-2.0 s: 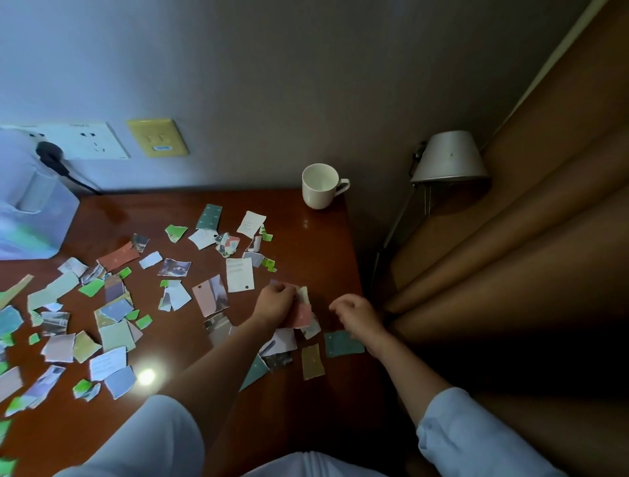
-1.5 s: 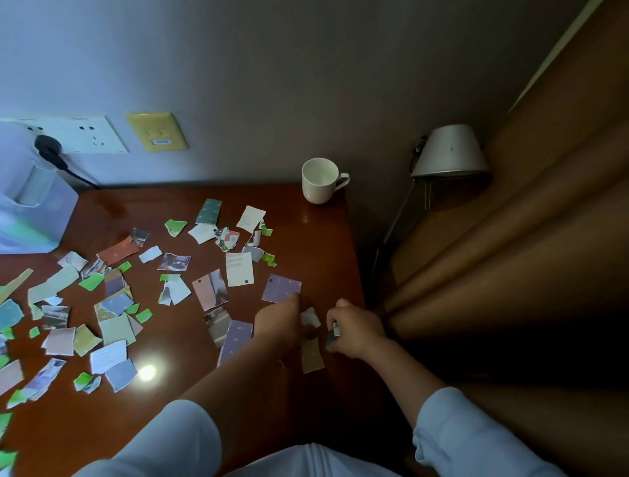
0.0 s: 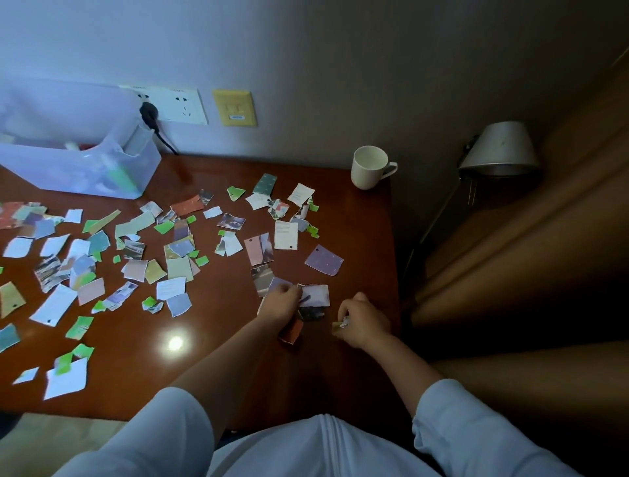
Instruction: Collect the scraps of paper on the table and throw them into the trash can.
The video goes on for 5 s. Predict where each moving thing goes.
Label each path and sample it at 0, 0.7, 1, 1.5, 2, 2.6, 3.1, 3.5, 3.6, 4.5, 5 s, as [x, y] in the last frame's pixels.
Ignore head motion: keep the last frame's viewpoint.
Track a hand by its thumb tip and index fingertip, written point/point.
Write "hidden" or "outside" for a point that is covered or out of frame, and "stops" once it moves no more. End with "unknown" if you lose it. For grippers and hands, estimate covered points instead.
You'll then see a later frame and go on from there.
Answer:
bunch of paper scraps with a red tag: [292, 328] [291, 308] [291, 300] [291, 288] [295, 289] [299, 282] [296, 267] [233, 275] [196, 283] outside outside
purple paper tag: [324, 261] [324, 261] [320, 259] [322, 262] [321, 268] [322, 269] [325, 256] [268, 259] [238, 261] outside outside
teal paper scrap: hidden hidden hidden hidden hidden hidden [343, 290] [281, 289] [249, 294] outside outside
left hand: [298, 287]/[301, 294] [317, 314]/[311, 282] [314, 303]/[310, 290] [308, 270]/[300, 268] [304, 264]/[297, 259] [313, 267]/[312, 259] [299, 249]/[301, 246] [226, 263]/[232, 248] [190, 270]/[195, 254] outside outside
right hand: [337, 329]/[339, 320] [333, 276]/[334, 279] [329, 259]/[334, 257] [325, 272]/[340, 251] [328, 279]/[333, 259] [328, 278]/[329, 257] [325, 257]/[323, 256] [265, 266]/[263, 258] [235, 271]/[233, 264] outside outside

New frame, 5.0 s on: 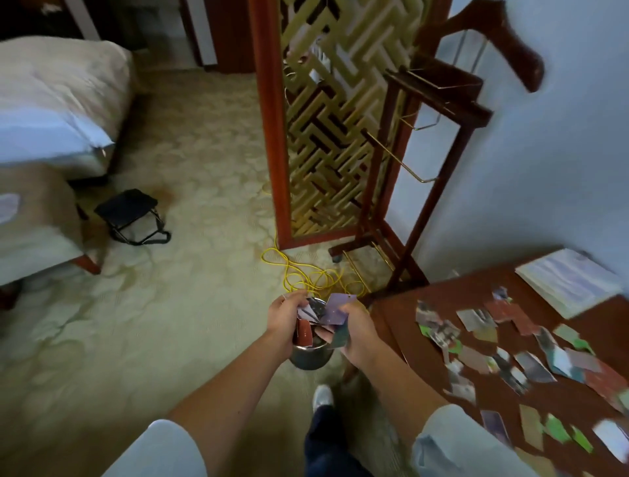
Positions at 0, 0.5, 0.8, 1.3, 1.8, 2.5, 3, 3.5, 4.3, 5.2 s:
bunch of paper scraps with a red tag: [308, 320] [299, 284] [305, 303] [307, 290] hidden hidden hidden hidden hidden hidden
purple paper tag: [337, 308] [324, 286] [320, 301] hidden hidden hidden hidden hidden hidden hidden
teal paper scrap: [340, 335] [324, 304] hidden hidden hidden hidden hidden hidden hidden hidden
left hand: [305, 299]/[308, 298] [296, 271]/[298, 274] [305, 295]/[306, 294] [305, 281]/[306, 286] [330, 246]/[331, 249] [551, 418]/[547, 422] outside unknown
right hand: [340, 311]/[333, 306] [323, 288]/[322, 288] [311, 304]/[313, 308] [320, 295]/[319, 291] [340, 265]/[339, 262] outside/[573, 471] unknown

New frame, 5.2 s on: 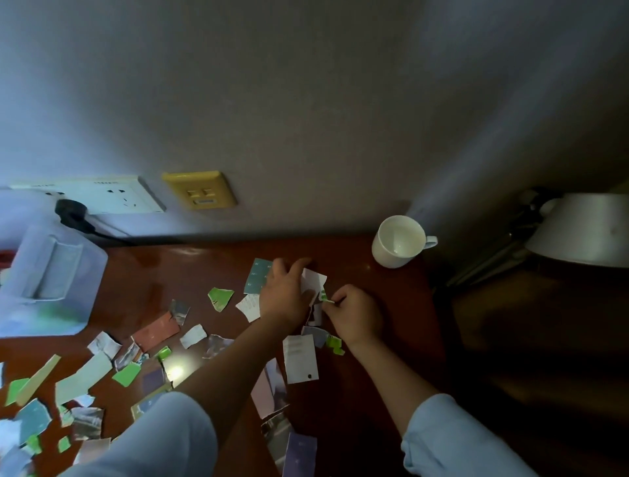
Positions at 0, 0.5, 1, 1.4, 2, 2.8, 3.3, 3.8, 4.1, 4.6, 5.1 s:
teal dotted tag with a pale back: [258, 275] [258, 275] [258, 275] [258, 275] [258, 275] [258, 275] [258, 275] [262, 270] [265, 273] [252, 311] hidden
bunch of white and green paper scraps: [313, 283] [313, 283] [313, 283] [313, 283] [313, 283] [313, 283] [314, 291] [304, 289] [305, 307] [286, 317] [283, 316]
left hand: [313, 289]/[307, 257] [317, 294]/[311, 268] [318, 297]/[311, 270] [317, 296]/[314, 266] [318, 300]/[314, 269] [318, 298]/[310, 273] [317, 296]/[306, 272] [271, 277]/[251, 260] [266, 284]/[252, 255] [235, 285]/[242, 287] [274, 311]/[271, 304]
right hand: [323, 301]/[330, 302] [335, 301]/[335, 300] [327, 302]/[324, 299] [324, 302]/[325, 300] [324, 302]/[325, 299] [334, 288]/[332, 292] [316, 290]/[317, 295] [308, 280]/[304, 279] [304, 293]/[296, 284] [287, 302]/[287, 310] [278, 324]/[287, 323]

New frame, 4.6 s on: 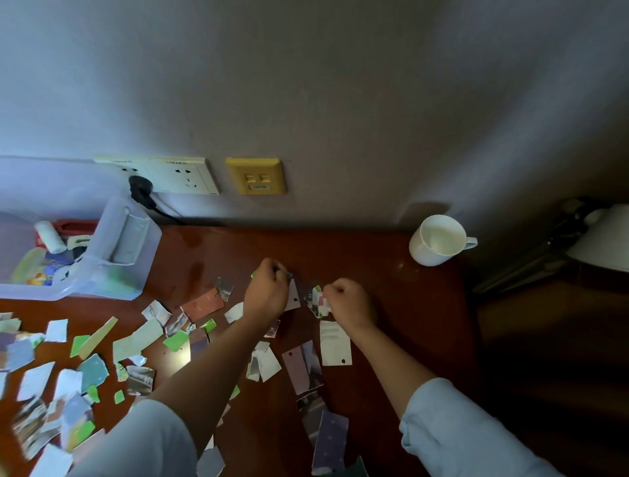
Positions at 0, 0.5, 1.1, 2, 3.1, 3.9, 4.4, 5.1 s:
teal dotted tag with a pale back: [291, 294] hidden hidden hidden hidden hidden [341, 364] [337, 374]
bunch of white and green paper scraps: [323, 303] [319, 302] [357, 323] [346, 320] [374, 346] [363, 338] [400, 357] [387, 343]
left hand: [279, 268]/[285, 270] [312, 296]/[308, 289] [328, 311]/[316, 288] [314, 300]/[317, 314] [324, 321]/[334, 322] [335, 338]/[332, 339] [341, 326]/[349, 335] [371, 330]/[366, 327]
right hand: [326, 289]/[325, 297] [314, 309]/[324, 309] [353, 306]/[346, 301] [343, 318]/[347, 317] [376, 327]/[368, 326] [350, 324]/[361, 332] [399, 350]/[391, 336] [376, 338]/[376, 342]

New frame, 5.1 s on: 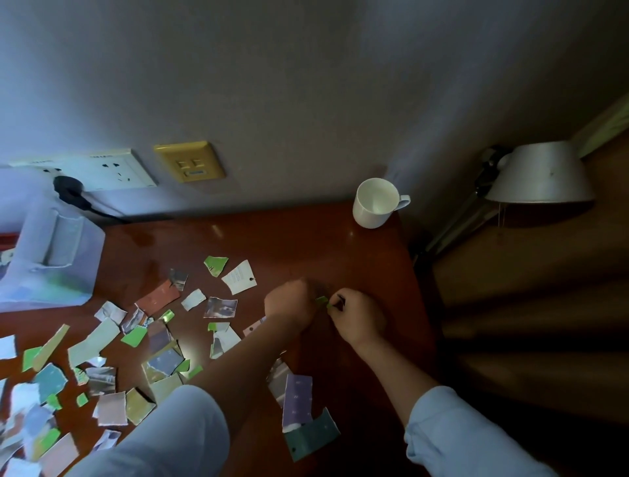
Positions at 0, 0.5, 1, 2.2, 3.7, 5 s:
teal dotted tag with a pale back: [293, 338] [290, 344] [195, 453] outside hidden hidden
bunch of white and green paper scraps: [340, 304] [333, 338] [246, 409] outside hidden hidden
left hand: [322, 293]/[319, 292] [291, 300]/[288, 312] [167, 412]/[175, 413] outside outside outside
right hand: [330, 301]/[330, 304] [329, 310]/[327, 316] [229, 389]/[226, 396] outside outside outside

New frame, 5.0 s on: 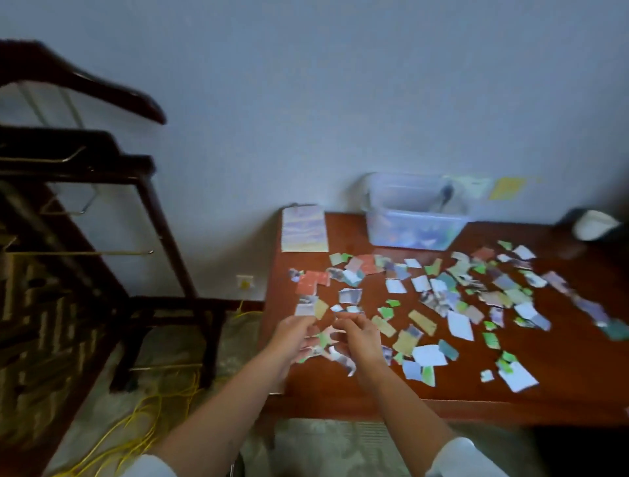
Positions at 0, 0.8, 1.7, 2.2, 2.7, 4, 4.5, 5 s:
dark green paper tag: [615, 329] [615, 329] [615, 329] [615, 329] [617, 329] [580, 298] hidden hidden
left hand: [316, 319]/[320, 323] [591, 328]/[582, 330] [623, 315]/[626, 314] [601, 308]/[589, 305] [604, 311]/[583, 305] [571, 283]/[564, 283] [572, 285]/[583, 298] [579, 294]/[577, 302]
right hand: [339, 325]/[335, 321] outside/[625, 342] outside [626, 328]/[613, 316] [626, 329]/[624, 318] [606, 290]/[598, 287] [598, 321]/[592, 311] [601, 318]/[595, 310]

